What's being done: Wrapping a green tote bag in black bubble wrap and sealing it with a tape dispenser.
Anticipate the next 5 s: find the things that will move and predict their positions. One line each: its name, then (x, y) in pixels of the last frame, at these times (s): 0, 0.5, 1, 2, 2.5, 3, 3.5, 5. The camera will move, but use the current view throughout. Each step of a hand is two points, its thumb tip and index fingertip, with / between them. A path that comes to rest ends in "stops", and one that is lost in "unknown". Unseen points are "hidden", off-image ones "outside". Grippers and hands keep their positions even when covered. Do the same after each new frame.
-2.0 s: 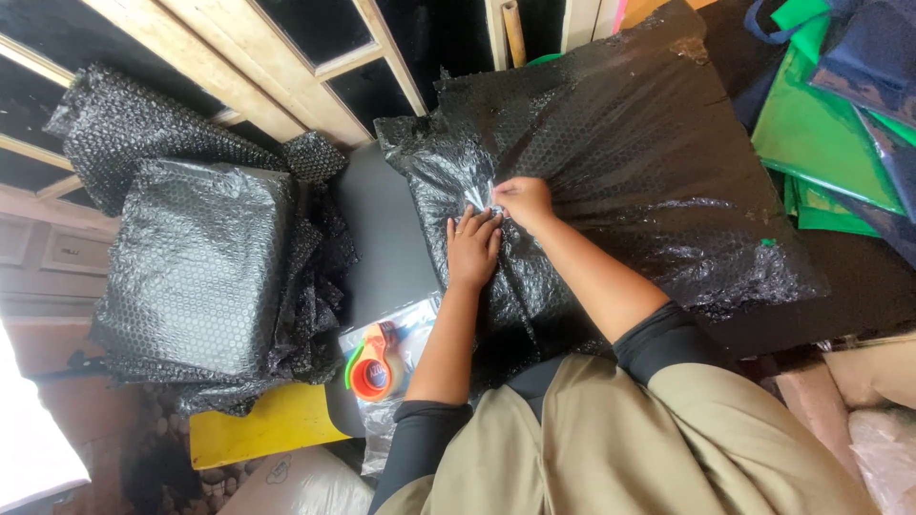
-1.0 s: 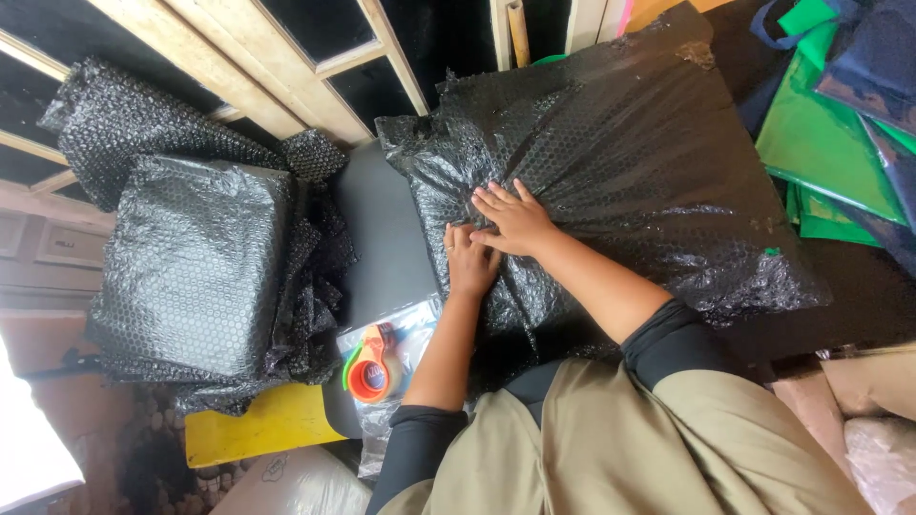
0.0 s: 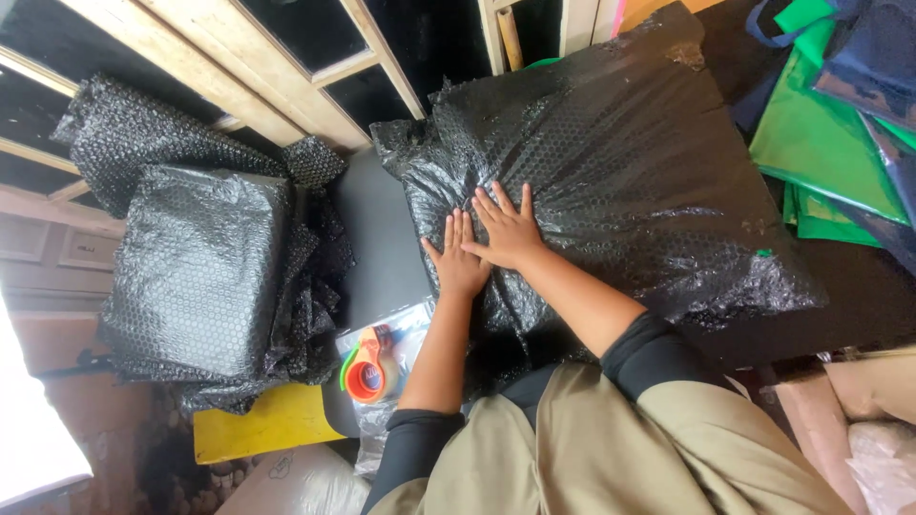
orange and green tape dispenser: (366, 369) (366, 369) (366, 369) (366, 369) (366, 369) (367, 350) (392, 370) (592, 364)
left hand: (491, 250)/(466, 212) (491, 250)/(469, 214) (458, 308)/(427, 283) (474, 327)/(428, 300) (429, 349)/(403, 334) (397, 362)/(336, 357) (421, 382)/(368, 375) (602, 377)/(576, 378)
right hand: (457, 249)/(473, 199) (455, 240)/(471, 202) (681, 250)/(707, 219) (730, 233)/(742, 211) (581, 302)/(566, 284) (680, 277)/(677, 259) (702, 312)/(695, 299) (608, 337)/(617, 338)

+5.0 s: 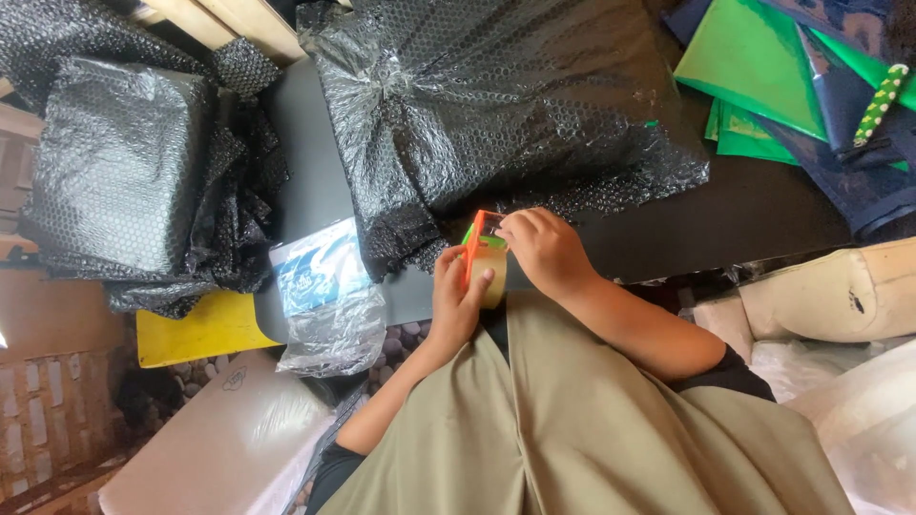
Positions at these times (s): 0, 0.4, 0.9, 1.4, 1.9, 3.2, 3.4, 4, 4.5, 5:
orange and green tape dispenser: (485, 257) (486, 262) (485, 267) (485, 271) (496, 267) (512, 275) (512, 276) (513, 277) (511, 278) (521, 274)
strip of clear tape: hidden hidden hidden hidden hidden (553, 206) (553, 207) (553, 210) (593, 243) (624, 269)
left hand: (494, 271)/(474, 275) (495, 275)/(480, 286) (499, 290)/(483, 279) (516, 303)/(485, 277) (520, 306)/(490, 278) (508, 312)/(497, 292) (504, 302)/(494, 295) (501, 298)/(490, 299) (505, 303)/(493, 290) (508, 303)/(502, 279)
right hand: (502, 232)/(511, 234) (507, 236)/(517, 238) (506, 243)/(517, 245) (507, 255)/(516, 252) (531, 256)/(536, 261) (562, 190)/(584, 186) (558, 190)/(579, 186) (553, 191)/(571, 191) (536, 243)/(551, 253) (636, 254)/(651, 254)

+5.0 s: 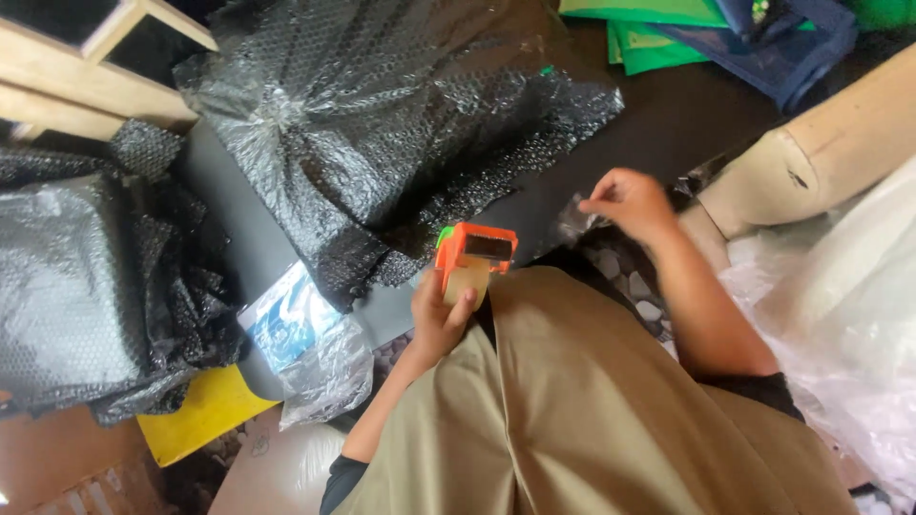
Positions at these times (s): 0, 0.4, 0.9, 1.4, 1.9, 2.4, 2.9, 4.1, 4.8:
orange and green tape dispenser: (471, 262) (473, 261) (461, 275) (434, 297) (416, 336) (448, 342) (515, 315) (521, 293) (518, 290)
strip of clear tape: (574, 219) (643, 214) (646, 205) stops
strip of clear tape: hidden hidden hidden hidden hidden hidden hidden (561, 245) (564, 279)
left hand: (468, 294)/(456, 272) (469, 290)/(452, 296) (455, 299)/(449, 301) (444, 328)/(423, 325) (425, 370)/(411, 349) (454, 364)/(451, 354) (531, 352)/(512, 323) (526, 329)/(502, 321) (522, 323)/(495, 323)
right hand: (581, 200)/(596, 195) (633, 200)/(633, 189) (640, 192)/(657, 168) (461, 268)/(466, 234) (425, 321)/(434, 326) (464, 315)/(480, 329) (531, 314)/(542, 305) (559, 223)/(578, 225) (555, 256)/(574, 271)

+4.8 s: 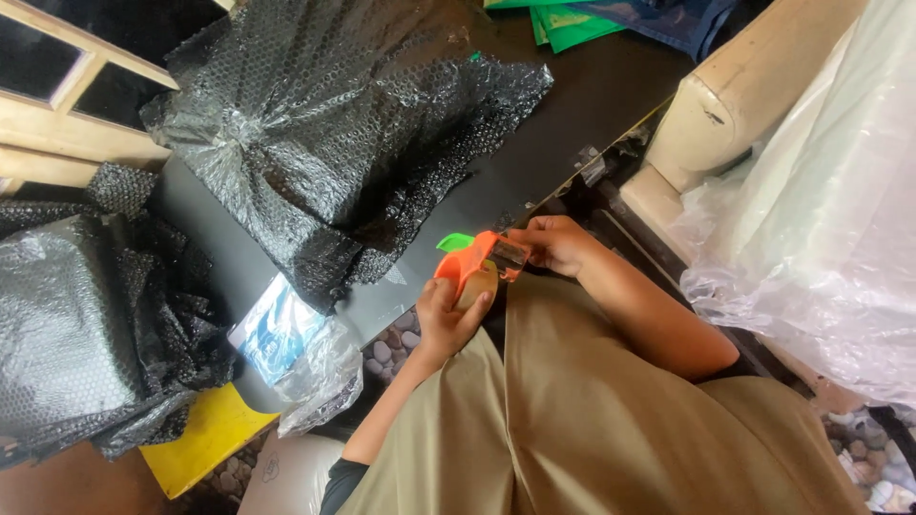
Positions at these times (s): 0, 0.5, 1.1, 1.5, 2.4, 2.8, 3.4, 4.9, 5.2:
orange and green tape dispenser: (478, 265) (465, 268) (440, 280) (432, 270) (432, 280) (444, 278) (464, 281) (444, 279) (457, 275)
strip of clear tape: (521, 249) (567, 216) (559, 193) stops
strip of clear tape: hidden hidden hidden hidden hidden hidden hidden (521, 251) (542, 231)
left hand: (486, 295)/(462, 299) (466, 293)/(446, 302) (444, 301)/(427, 323) (445, 294)/(429, 305) (450, 305)/(431, 303) (463, 305)/(443, 307) (484, 325)/(458, 303) (459, 309)/(438, 304) (460, 305)/(443, 305)
right hand: (510, 230)/(531, 241) (564, 198)/(570, 192) (556, 189)/(559, 175) (517, 165)/(527, 149) (449, 258)/(462, 261) (454, 282)/(463, 280) (474, 271)/(483, 267) (527, 233)/(542, 240) (532, 216)/(541, 206)

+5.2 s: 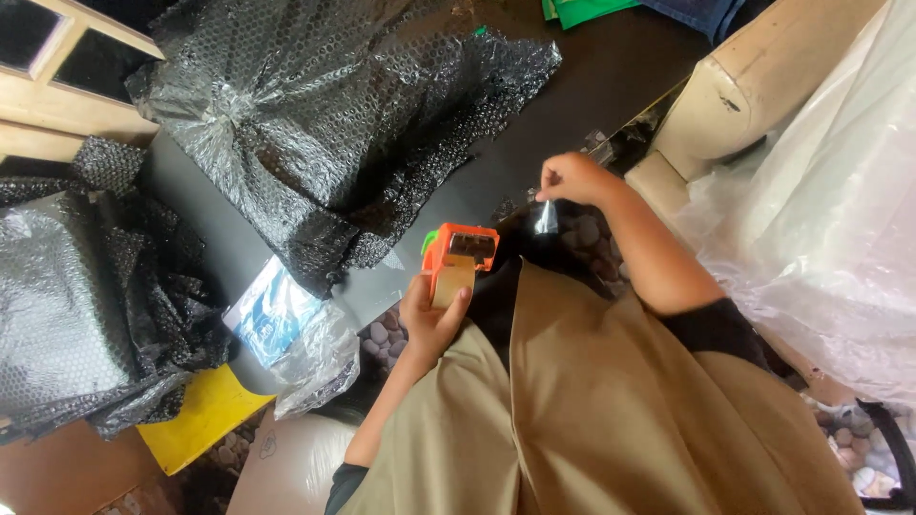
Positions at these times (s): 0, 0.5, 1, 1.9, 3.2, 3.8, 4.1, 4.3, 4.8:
orange and green tape dispenser: (457, 260) (435, 268) (428, 263) (432, 270) (481, 271) (468, 271) (461, 272) (463, 270) (469, 264)
strip of clear tape: (545, 216) (539, 198) stops
strip of clear tape: hidden hidden hidden hidden (493, 225) (473, 207) (472, 222) (496, 225) (542, 233)
left hand: (459, 292)/(442, 291) (444, 294)/(426, 306) (445, 290)/(425, 299) (446, 299)/(431, 300) (479, 301)/(465, 304) (465, 307)/(457, 303) (465, 308)/(449, 307) (471, 309)/(453, 305) (473, 309)/(457, 304)
right hand: (534, 200)/(545, 190) (531, 198)/(543, 180) (469, 193)/(482, 169) (429, 271)/(442, 269) (493, 207)/(515, 202) (471, 195)/(493, 190) (466, 216)/(485, 215) (471, 231)/(491, 235) (538, 216)/(556, 213)

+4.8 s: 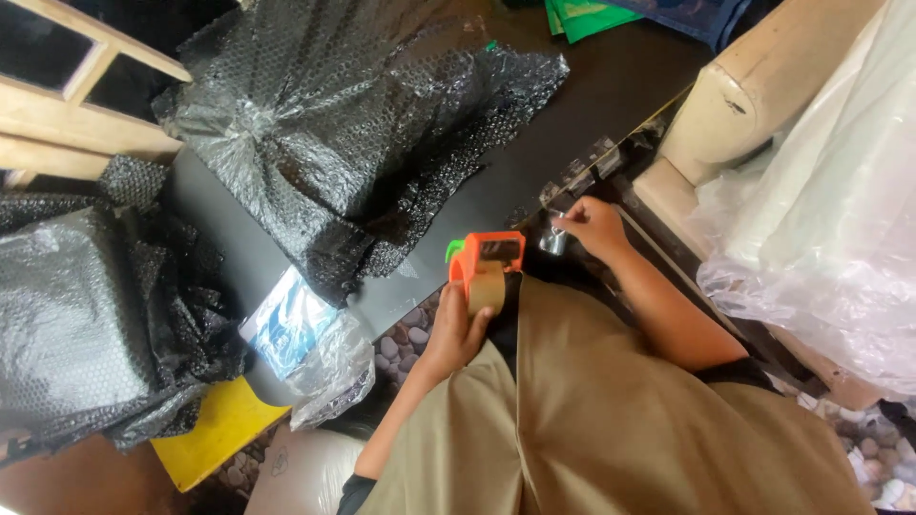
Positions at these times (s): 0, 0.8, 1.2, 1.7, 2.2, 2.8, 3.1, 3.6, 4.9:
orange and green tape dispenser: (484, 267) (446, 274) (449, 270) (456, 267) (468, 277) (495, 267) (510, 265) (495, 272) (424, 302)
strip of clear tape: (554, 237) (531, 230) (524, 217) (524, 217) (524, 217) (524, 217) hidden hidden hidden
strip of clear tape: hidden hidden hidden hidden hidden hidden (549, 229) (518, 218) (512, 246)
left hand: (489, 311)/(473, 307) (455, 310)/(444, 311) (459, 307)/(446, 298) (473, 302)/(456, 301) (480, 304)/(464, 262) (517, 308)/(493, 286) (516, 303)/(491, 296) (498, 298)/(480, 298) (425, 331)/(416, 339)
right hand: (550, 222)/(567, 218) (524, 217)/(531, 210) (504, 176)/(510, 161) (460, 253)/(462, 239) (478, 274)/(484, 278) (512, 267)/(522, 262) (555, 216)/(562, 215) (510, 201)/(524, 200) (498, 238)/(499, 231)

